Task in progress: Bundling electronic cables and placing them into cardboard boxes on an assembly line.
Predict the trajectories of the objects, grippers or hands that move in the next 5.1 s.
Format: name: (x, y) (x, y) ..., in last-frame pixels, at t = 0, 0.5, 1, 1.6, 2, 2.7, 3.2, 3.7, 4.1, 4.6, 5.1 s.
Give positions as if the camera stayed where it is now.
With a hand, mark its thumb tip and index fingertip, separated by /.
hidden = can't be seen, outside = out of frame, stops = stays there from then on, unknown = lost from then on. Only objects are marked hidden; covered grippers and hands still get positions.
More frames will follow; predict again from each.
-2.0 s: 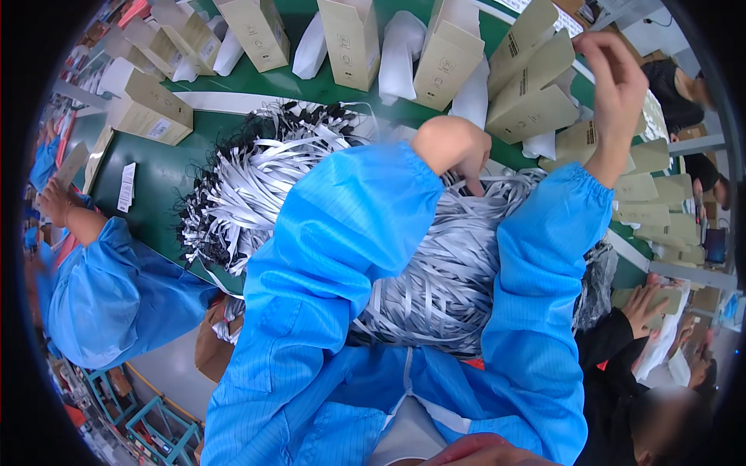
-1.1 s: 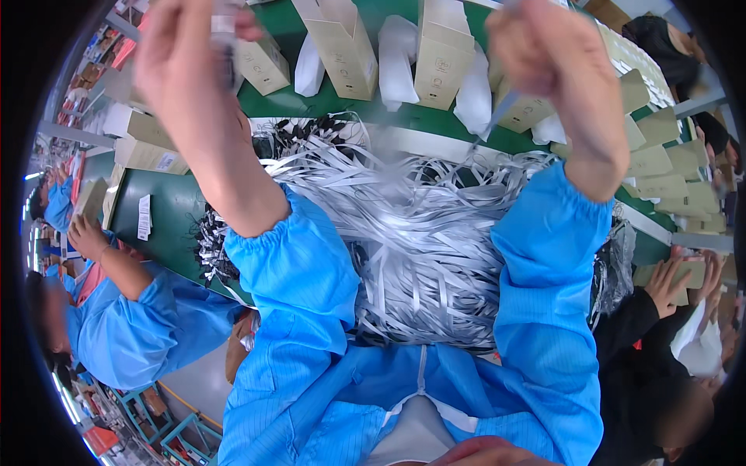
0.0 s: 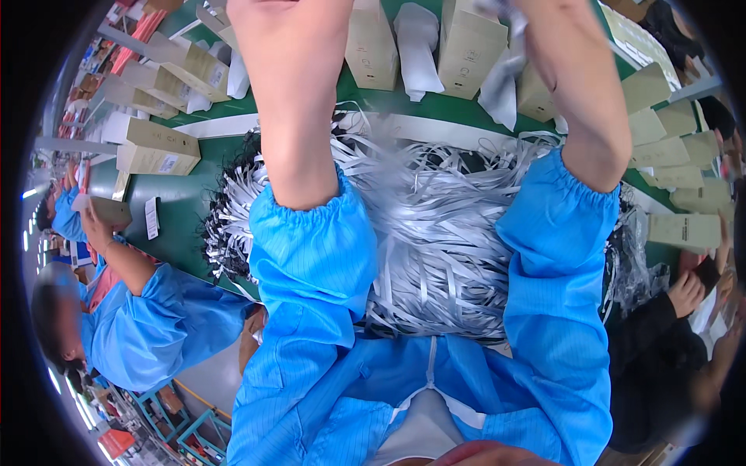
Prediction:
grey lanyard strap: (504, 23) (530, 17) (580, 7) (623, 5) (538, 10) hidden hidden hidden hidden hidden hidden
grey lanyard strap: hidden hidden hidden hidden hidden (382, 32) (280, 40) (331, 27) (534, 64) (560, 53) (523, 29)
left hand: outside (500, 17)/(504, 32) outside (394, 106)/(377, 100) (386, 118)/(366, 109) (346, 9)/outside unknown
right hand: outside outside outside/(479, 12) unknown

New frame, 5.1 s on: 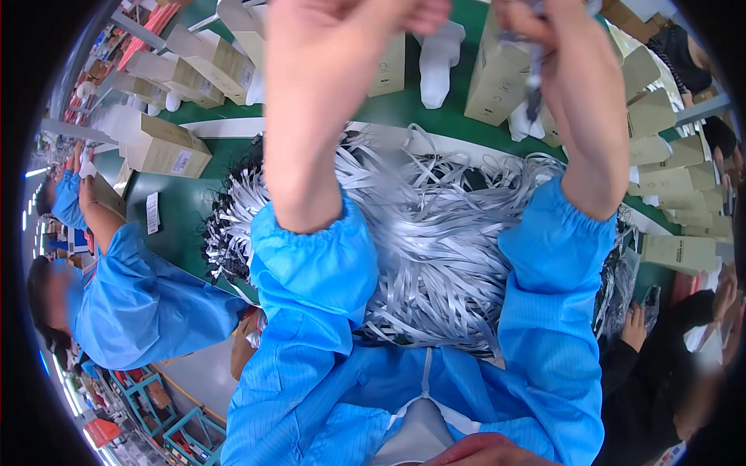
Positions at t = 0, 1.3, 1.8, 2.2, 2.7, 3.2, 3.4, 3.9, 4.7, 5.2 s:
grey lanyard strap: (534, 58) (530, 67) (537, 102) (549, 87) (568, 62) (581, 97) (592, 105) (583, 125) (618, 82) (618, 82)
grey lanyard strap: hidden hidden hidden hidden hidden hidden hidden hidden (491, 131) outside
left hand: outside (430, 128)/(434, 119) (462, 146)/(462, 100) (467, 141)/(468, 111) (475, 134)/(458, 121) (470, 128)/(450, 118) (470, 127)/(452, 116) (464, 128)/(448, 113) (490, 120)/(494, 114) outside
right hand: outside (541, 30)/(537, 22) (563, 62)/(573, 64) (515, 145)/(532, 142) (625, 91)/(610, 97) (609, 75)/(606, 82) (605, 97)/(621, 97) (601, 124)/(596, 121) (598, 107)/(592, 94) (545, 125)/(527, 123)

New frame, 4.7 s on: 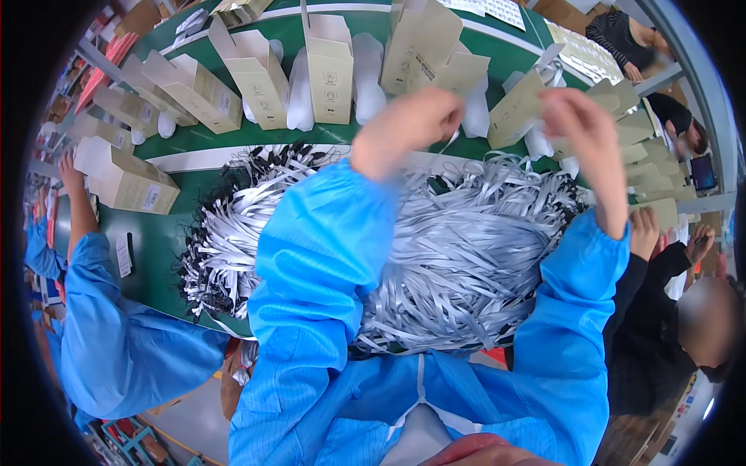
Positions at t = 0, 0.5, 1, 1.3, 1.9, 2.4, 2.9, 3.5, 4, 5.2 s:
grey lanyard strap: (449, 140) (322, 24) (595, 148) (546, 118) (549, 115) outside hidden hidden hidden hidden
grey lanyard strap: hidden hidden hidden hidden hidden hidden hidden (444, 140) (319, 35) (505, 81)
left hand: (447, 129)/(451, 123) (209, 5)/(217, 5) (516, 199)/(516, 189) (538, 126)/(535, 95) (524, 115)/(506, 77) (421, 145)/(422, 144) (433, 140)/(435, 140) (454, 108)/(462, 104) outside (478, 54)/(452, 8)
right hand: (545, 104)/(539, 92) (502, 126)/(485, 126) (693, 68)/(666, 36) (552, 121)/(572, 68) (576, 79)/(560, 58) outside (499, 35)/(488, 22) (569, 43)/(555, 39) (455, 144)/(460, 159) (550, 73)/(500, 81)

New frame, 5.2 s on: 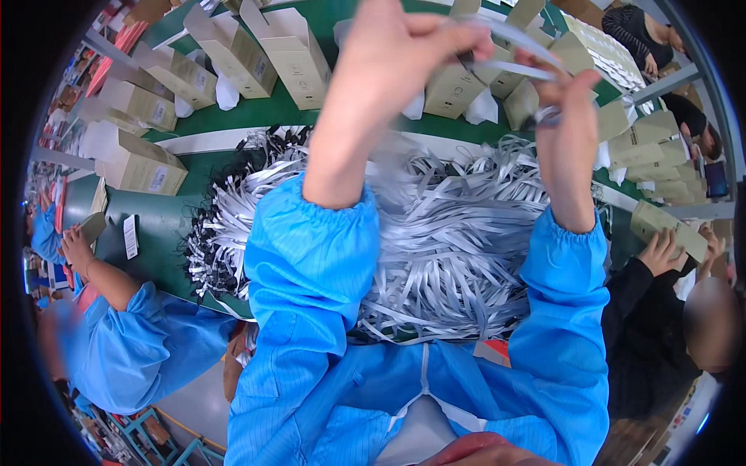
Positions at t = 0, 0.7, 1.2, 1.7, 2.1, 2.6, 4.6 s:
grey lanyard strap: hidden hidden (482, 131) (399, 13) (578, 81) (497, 61) hidden
left hand: (491, 35)/outside (429, 162)/(429, 156) (474, 110)/(472, 109) outside (532, 129)/(533, 137) (536, 61)/(535, 85) (478, 103)/(497, 96)
right hand: (565, 58)/(513, 65) (611, 44)/(595, 49) (652, 91)/(623, 73) (543, 37)/(487, 57) unknown

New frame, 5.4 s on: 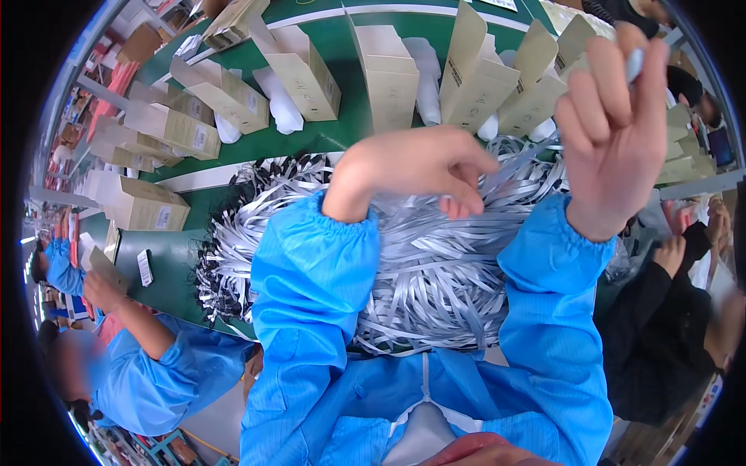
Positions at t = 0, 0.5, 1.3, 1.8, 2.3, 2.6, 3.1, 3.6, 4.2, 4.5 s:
grey lanyard strap: (530, 154) (477, 64) (607, 31) hidden hidden hidden hidden hidden hidden hidden
grey lanyard strap: hidden hidden hidden hidden (531, 161) (572, 163) (579, 101) (529, 66) (533, 92) (617, 102)
left hand: (477, 206)/(500, 187) (454, 68)/(470, 83) (489, 175)/(473, 106) (508, 220)/(517, 204) (506, 223)/(516, 201) (530, 232)/(527, 155) (501, 72)/(499, 49) (364, 10)/outside (471, 31)/(484, 74) (567, 137)/(554, 129)
right hand: (663, 42)/(623, 12) (408, 146)/(405, 139) (635, 18)/(611, 26) (562, 57)/(553, 48) (539, 170)/(537, 158) (615, 156)/(598, 175) unknown

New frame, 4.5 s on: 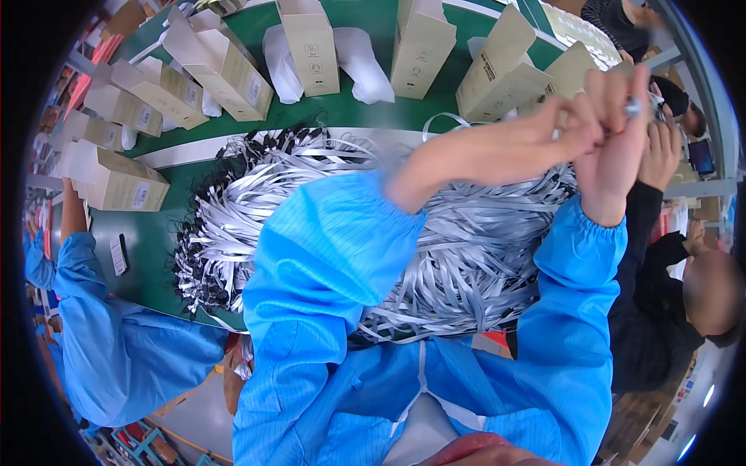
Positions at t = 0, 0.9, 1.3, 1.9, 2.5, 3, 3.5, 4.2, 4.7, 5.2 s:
grey lanyard strap: (629, 110) (592, 39) hidden hidden hidden hidden hidden hidden hidden hidden
grey lanyard strap: hidden hidden hidden (469, 47) (574, 95) (523, 55) (505, 52) (549, 30) hidden hidden
grey lanyard strap: hidden hidden hidden hidden hidden hidden hidden hidden (480, 108) (448, 44)
left hand: (586, 133)/(567, 125) (471, 123)/(462, 117) (473, 121)/(473, 119) outside (527, 145)/(541, 124) (514, 38)/(508, 64) (512, 30)/(504, 45) (450, 120)/(428, 114) (472, 100)/(472, 98) outside
right hand: (643, 71)/(621, 121) (621, 27)/(594, 21) (544, 61)/(550, 42) (459, 172)/(425, 173) (635, 37)/(614, 41) (510, 59)/(498, 55) (531, 36)/(508, 64) (590, 15)/(570, 15) (613, 53)/(574, 27) (465, 115)/(461, 139)

